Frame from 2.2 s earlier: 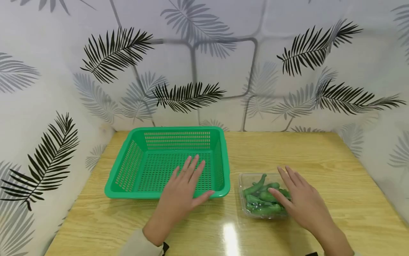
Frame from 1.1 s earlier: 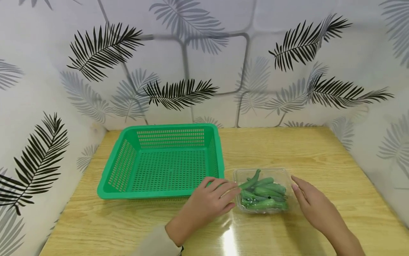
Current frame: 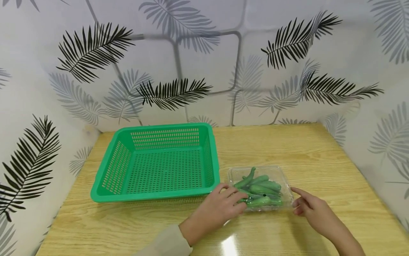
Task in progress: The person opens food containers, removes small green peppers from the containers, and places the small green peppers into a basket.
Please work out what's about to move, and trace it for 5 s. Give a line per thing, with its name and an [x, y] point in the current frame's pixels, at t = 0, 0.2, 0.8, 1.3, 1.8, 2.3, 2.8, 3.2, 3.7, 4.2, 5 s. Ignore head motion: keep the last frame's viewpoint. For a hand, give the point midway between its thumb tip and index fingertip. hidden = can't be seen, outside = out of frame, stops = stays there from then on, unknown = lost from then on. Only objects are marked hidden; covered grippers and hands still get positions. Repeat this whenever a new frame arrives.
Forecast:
left hand: [240, 202] [239, 200] [239, 197] [240, 194] [239, 194] [239, 194] [236, 175] [236, 165] [228, 153] [228, 146] [230, 140]
right hand: [288, 190] [287, 190] [285, 189] [284, 191] [283, 191] [283, 192] [286, 193] [284, 194] [284, 196] stops

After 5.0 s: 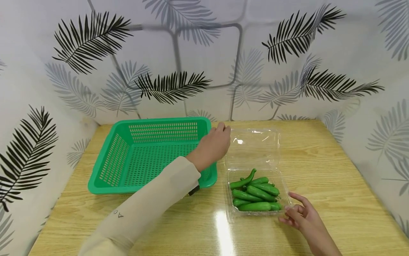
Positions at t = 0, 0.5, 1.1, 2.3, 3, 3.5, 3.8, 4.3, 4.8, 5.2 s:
small slender green pepper: [266, 188] [266, 188] [266, 188] [266, 188] [266, 188] [266, 188] [266, 188] [253, 183] [248, 179] [243, 170]
left hand: [228, 135] [232, 133] [237, 146] [195, 142] [136, 158] [113, 154] stops
right hand: [280, 194] [281, 194] [279, 194] [276, 181] [262, 182] [258, 188] [256, 187] [255, 184] [256, 180] [251, 171]

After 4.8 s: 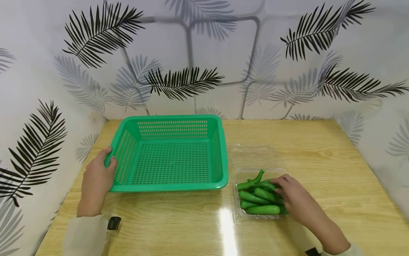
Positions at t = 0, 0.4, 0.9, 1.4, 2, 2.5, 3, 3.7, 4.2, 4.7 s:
small slender green pepper: [266, 185] [263, 176] [219, 166] [196, 174] [196, 181] stops
right hand: [268, 182] [265, 174] [224, 165] [202, 172] [199, 177] [198, 178] [201, 169] [237, 179] [263, 187] [262, 190]

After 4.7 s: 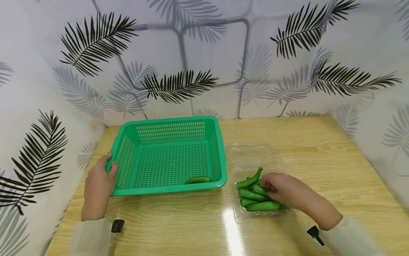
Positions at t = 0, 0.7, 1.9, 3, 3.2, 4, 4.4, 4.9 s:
small green pepper: [261, 191] [260, 182] [188, 169] [187, 176] [188, 176] [191, 171] stops
right hand: [260, 187] [258, 179] [189, 167] [186, 173] [188, 173] [191, 167] [216, 165] [247, 167]

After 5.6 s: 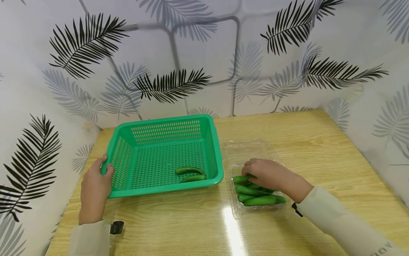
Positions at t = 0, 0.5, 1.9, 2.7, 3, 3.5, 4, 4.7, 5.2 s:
curved green pepper: [243, 178] [243, 177] [189, 149] [146, 159] [140, 169] [143, 176] [149, 176] stops
right hand: [244, 176] [244, 175] [195, 148] [152, 156] [145, 165] [149, 171] [149, 163] [201, 160] [244, 181]

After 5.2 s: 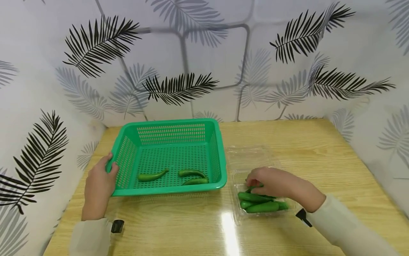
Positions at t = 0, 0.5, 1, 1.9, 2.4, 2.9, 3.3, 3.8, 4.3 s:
small green pepper: [252, 198] [250, 197] [249, 169] [187, 172] [189, 178] stops
right hand: [247, 186] [251, 192] [252, 169] [193, 169] [193, 174] [192, 174] [194, 168] [212, 167] [243, 168]

